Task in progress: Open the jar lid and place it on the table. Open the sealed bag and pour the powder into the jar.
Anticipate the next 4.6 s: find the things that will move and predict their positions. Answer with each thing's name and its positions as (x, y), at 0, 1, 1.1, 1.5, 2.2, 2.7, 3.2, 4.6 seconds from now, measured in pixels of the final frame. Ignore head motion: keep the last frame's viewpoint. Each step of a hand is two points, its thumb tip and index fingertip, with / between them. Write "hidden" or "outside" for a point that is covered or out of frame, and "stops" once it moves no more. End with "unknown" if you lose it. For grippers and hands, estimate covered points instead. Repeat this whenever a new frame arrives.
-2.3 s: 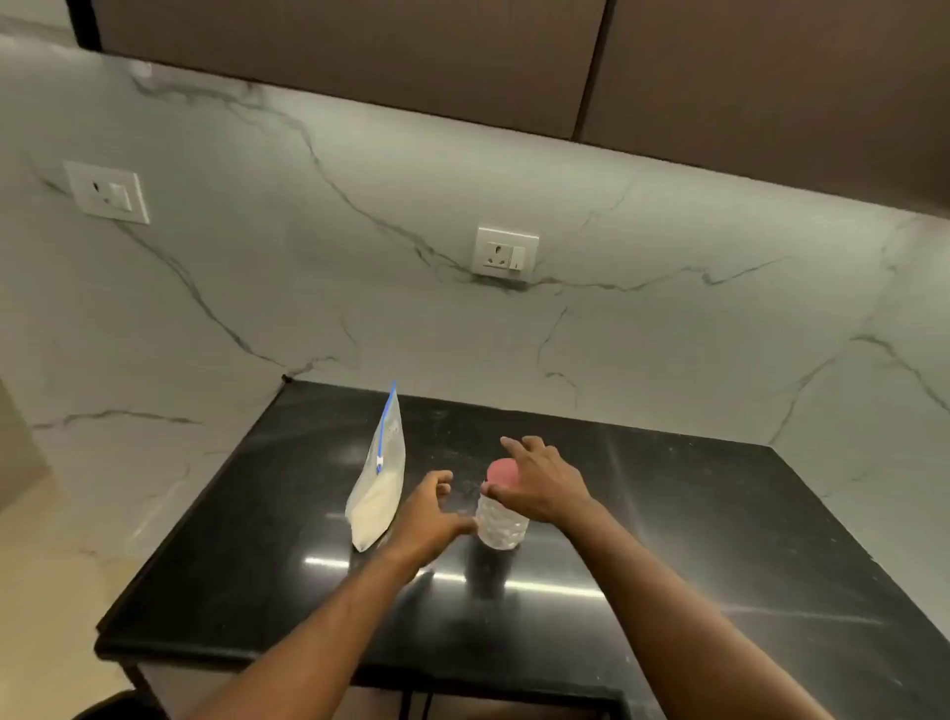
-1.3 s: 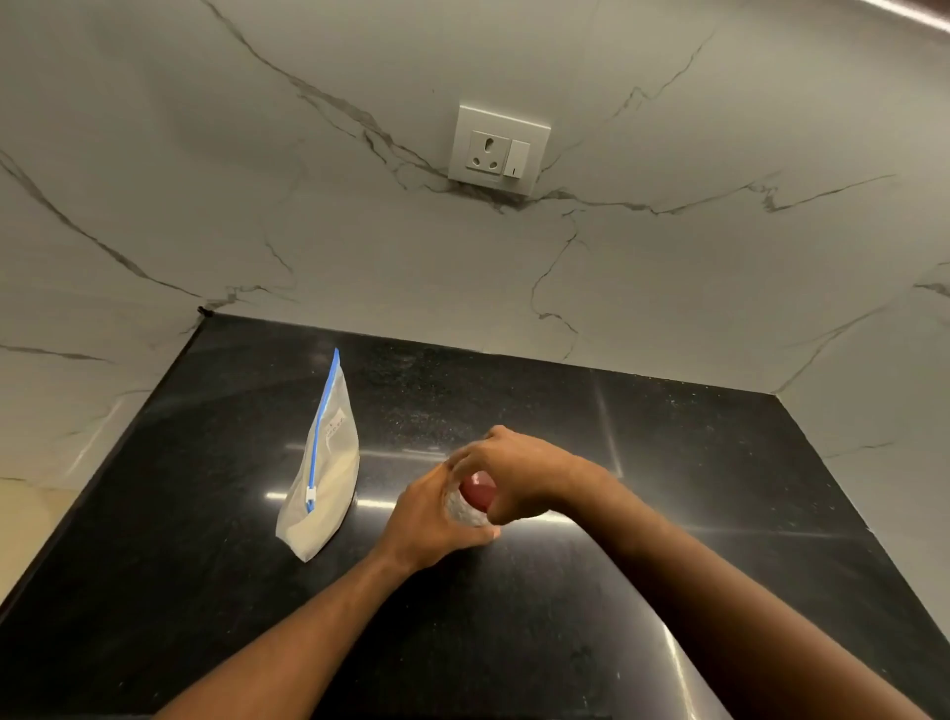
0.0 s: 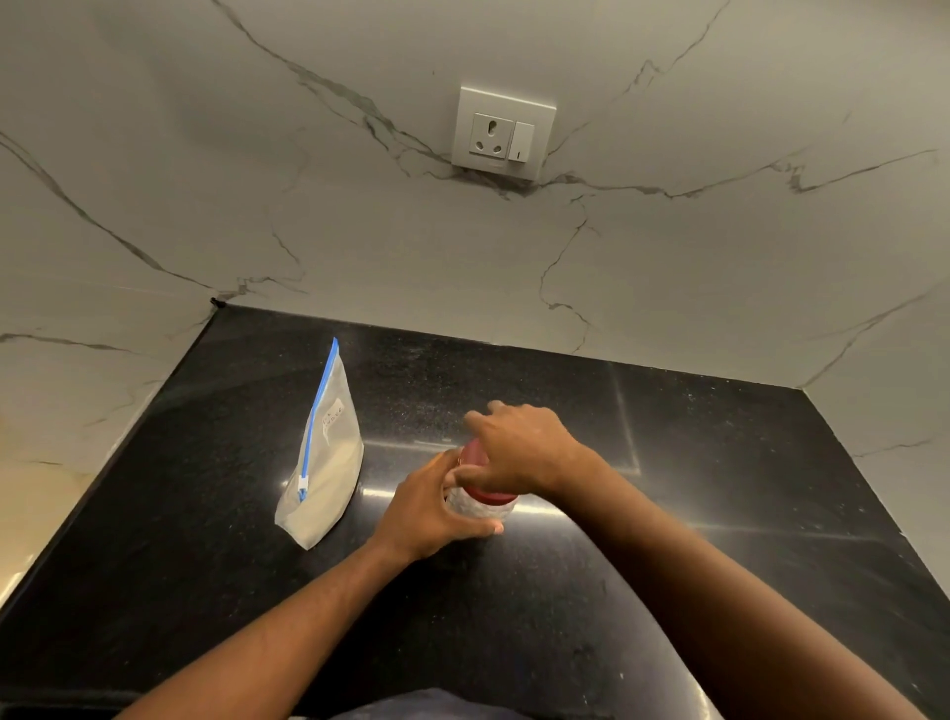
red jar lid: (484, 472) (549, 486) stops
clear zip bag with blue seal: (324, 454) (324, 454) (324, 454) (324, 454) (333, 472) (329, 474) (338, 459) (329, 455)
left hand: (509, 528)/(489, 454) (507, 524)/(475, 441) (507, 529)/(466, 433) (421, 507)/(411, 482) (301, 510)/(280, 492) (290, 499)/(271, 486) (271, 508)/(262, 502) (268, 403)/(269, 402)
right hand: (450, 470)/(470, 434) (524, 512)/(553, 508) (531, 510)/(556, 504) (416, 450)/(402, 433) (292, 484)/(264, 476) (286, 471)/(270, 462) (368, 367)/(356, 356) (356, 410)/(353, 433)

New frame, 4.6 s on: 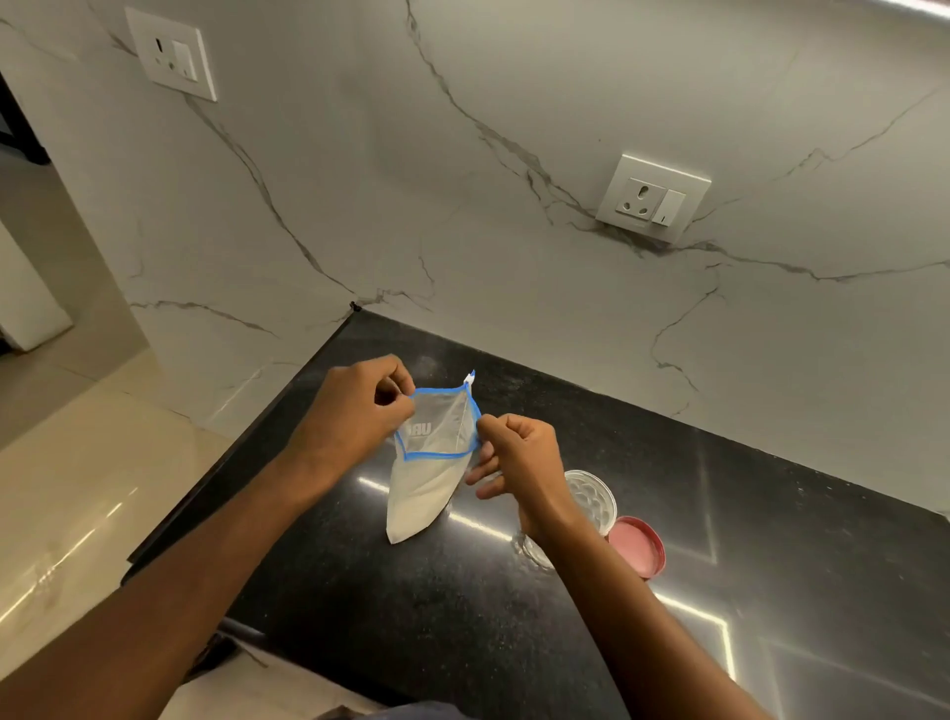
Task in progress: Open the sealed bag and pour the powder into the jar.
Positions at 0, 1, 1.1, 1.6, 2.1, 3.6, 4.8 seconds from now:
clear zip bag with blue seal: (430, 460) (593, 347) (628, 346) (742, 431) (760, 467) (716, 487) (714, 477)
left hand: (407, 401)/(411, 400) (648, 276)/(604, 296) (689, 264)/(647, 285) (809, 344)/(781, 355) (837, 385)/(807, 401) (603, 435)/(612, 428) (603, 445)/(610, 427)
right hand: (479, 424)/(471, 444) (641, 382)/(632, 389) (680, 391)/(662, 401) (775, 492)/(746, 505) (802, 556)/(784, 551) (834, 458)/(853, 448) (819, 440)/(834, 424)

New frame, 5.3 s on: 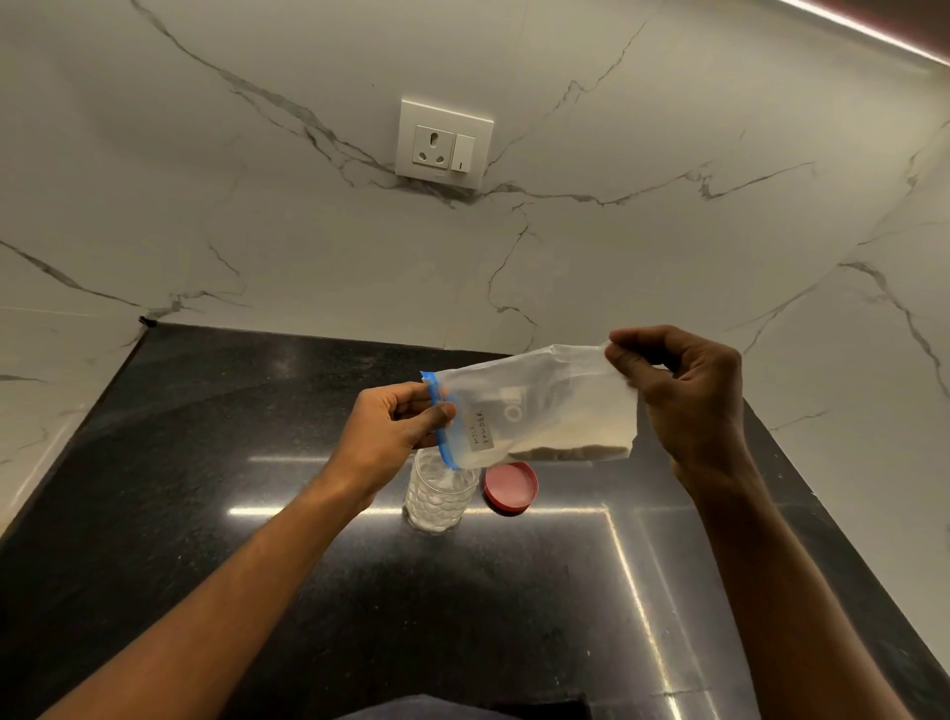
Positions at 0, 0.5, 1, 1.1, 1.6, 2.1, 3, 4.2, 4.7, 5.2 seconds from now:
clear zip bag with blue seal: (534, 408) (532, 409) (545, 419) (547, 422) (539, 432) (524, 421) (521, 409) (518, 409) (522, 406) (525, 400)
left hand: (447, 409)/(450, 390) (443, 416)/(446, 395) (527, 421)/(491, 337) (571, 398)/(552, 344) (565, 377)/(576, 385) (440, 414)/(399, 383) (439, 438)/(433, 409) stops
right hand: (615, 346)/(622, 329) (607, 346)/(611, 327) (610, 363)/(613, 348) (611, 363)/(616, 351) (593, 436)/(594, 418) (600, 410)/(592, 420) (598, 391)/(594, 403) (589, 389)/(594, 392) (596, 384)/(600, 386) (595, 374)/(596, 384)

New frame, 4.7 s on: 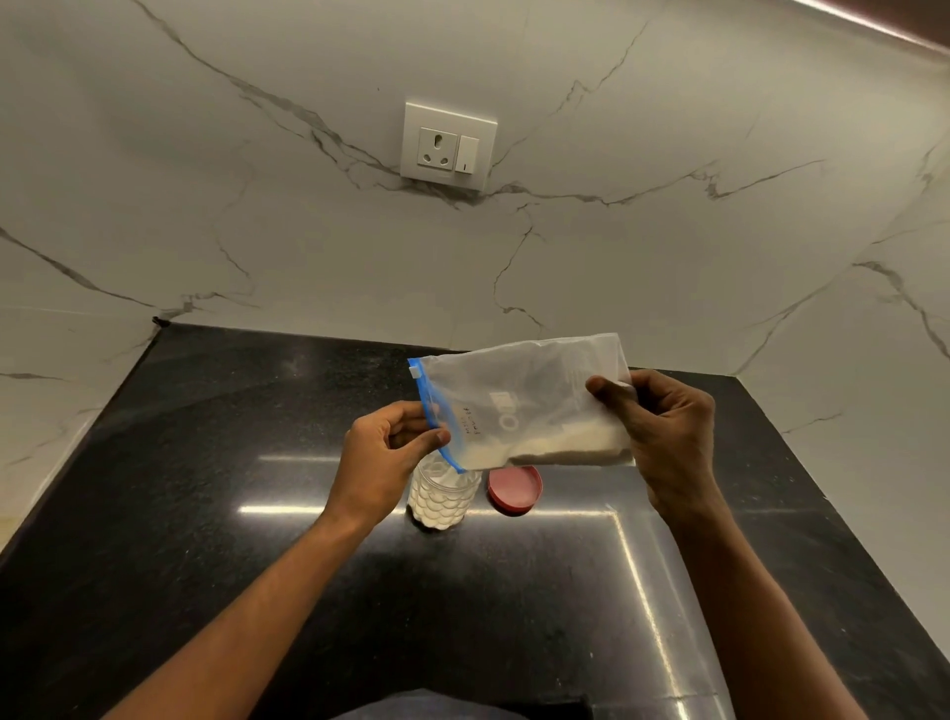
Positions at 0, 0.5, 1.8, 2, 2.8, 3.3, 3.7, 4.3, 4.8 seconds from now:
right hand: (596, 382)/(600, 384) (595, 372)/(597, 382) (600, 362)/(601, 369) (595, 360)/(596, 366) (592, 361)/(588, 365) (586, 358)/(584, 359) (589, 357)/(587, 356) (583, 361)/(583, 363) (588, 354)/(577, 364)

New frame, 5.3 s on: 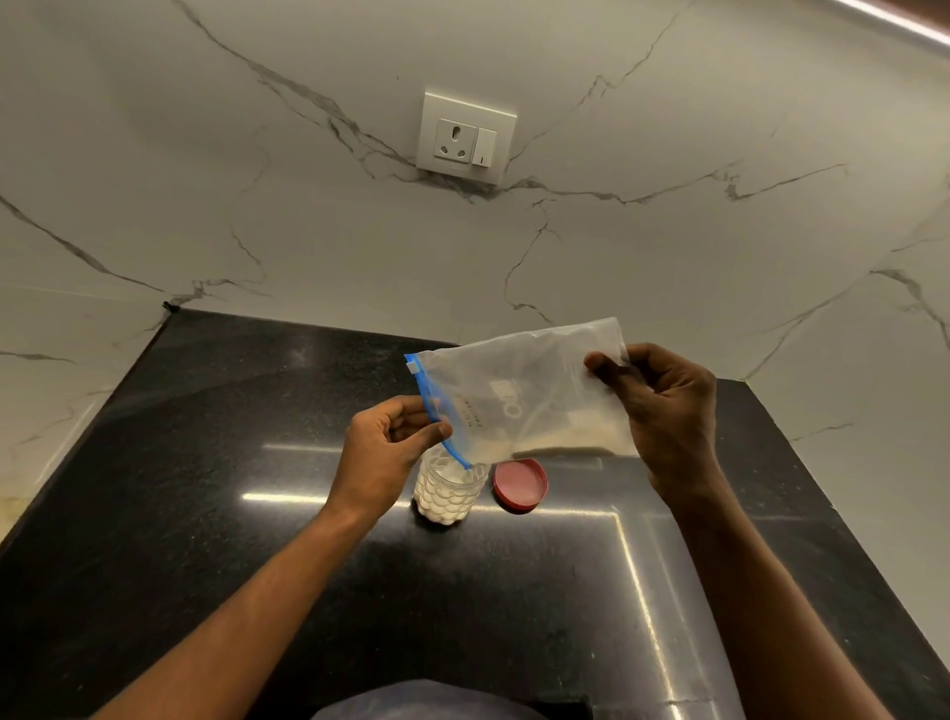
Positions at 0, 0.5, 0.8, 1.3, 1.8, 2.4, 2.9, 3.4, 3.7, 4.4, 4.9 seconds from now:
clear zip bag with blue seal: (524, 392) (513, 400) (524, 395) (519, 403) (512, 405) (514, 419) (511, 410) (506, 399) (506, 403) (505, 397) (506, 413)
left hand: (447, 429)/(441, 402) (444, 432)/(439, 407) (445, 431)/(439, 405) (443, 435)/(437, 410) (442, 444)/(438, 419) (433, 443)/(436, 419) stops
right hand: (590, 361)/(588, 361) (585, 364)/(581, 366) (593, 358)/(588, 360) (579, 365)/(586, 366) (575, 365)/(576, 375) (585, 444)/(587, 429) (587, 413)/(592, 412) (583, 407)/(578, 402) (583, 406)/(580, 400) (583, 399)/(576, 397) (581, 404)/(583, 406)

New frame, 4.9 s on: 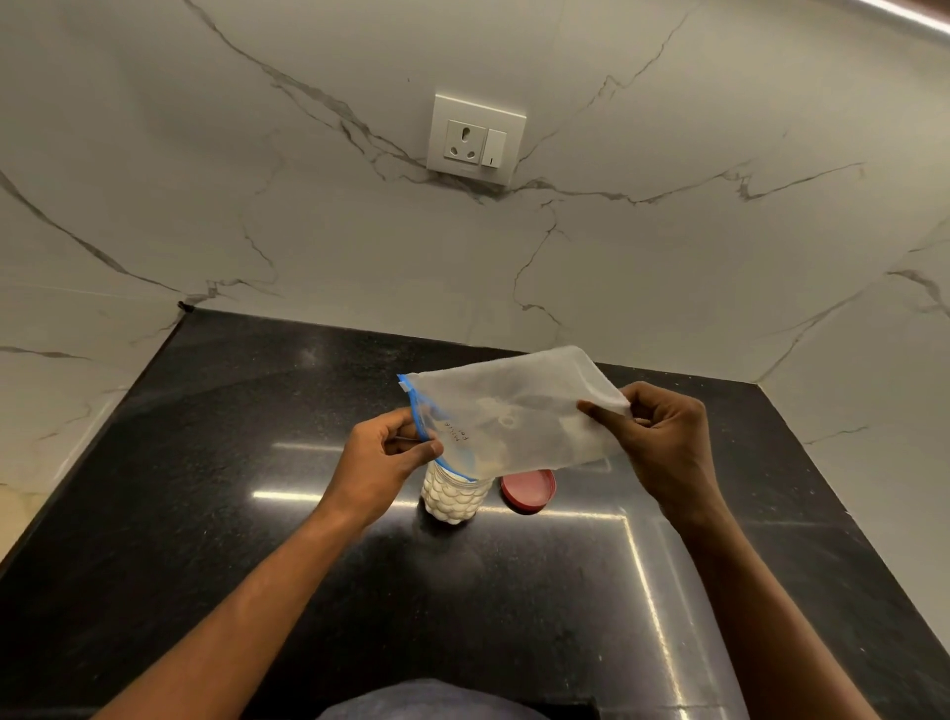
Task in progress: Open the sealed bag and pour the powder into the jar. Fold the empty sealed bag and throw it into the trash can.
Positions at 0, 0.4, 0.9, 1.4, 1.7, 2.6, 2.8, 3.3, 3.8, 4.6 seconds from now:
clear zip bag with blue seal: (514, 413) (512, 408) (506, 404) (500, 414) (497, 396) (513, 405) (500, 409) (549, 383) (491, 377) (478, 423)
left hand: (439, 446)/(440, 418) (438, 446)/(438, 422) (436, 447)/(432, 424) (437, 452)/(431, 423) (442, 450)/(435, 421) (446, 452)/(443, 420) (448, 452)/(445, 421) (451, 382)/(460, 372) (475, 314)/(472, 310) (499, 323)/(502, 329)
right hand: (589, 404)/(591, 407) (590, 400)/(583, 400) (582, 398)/(572, 386) (571, 388)/(568, 384) (564, 389)/(555, 378) (588, 376)/(586, 372) (569, 393)/(568, 403) (623, 390)/(615, 388) (593, 405)/(618, 372) (517, 334)/(506, 337)

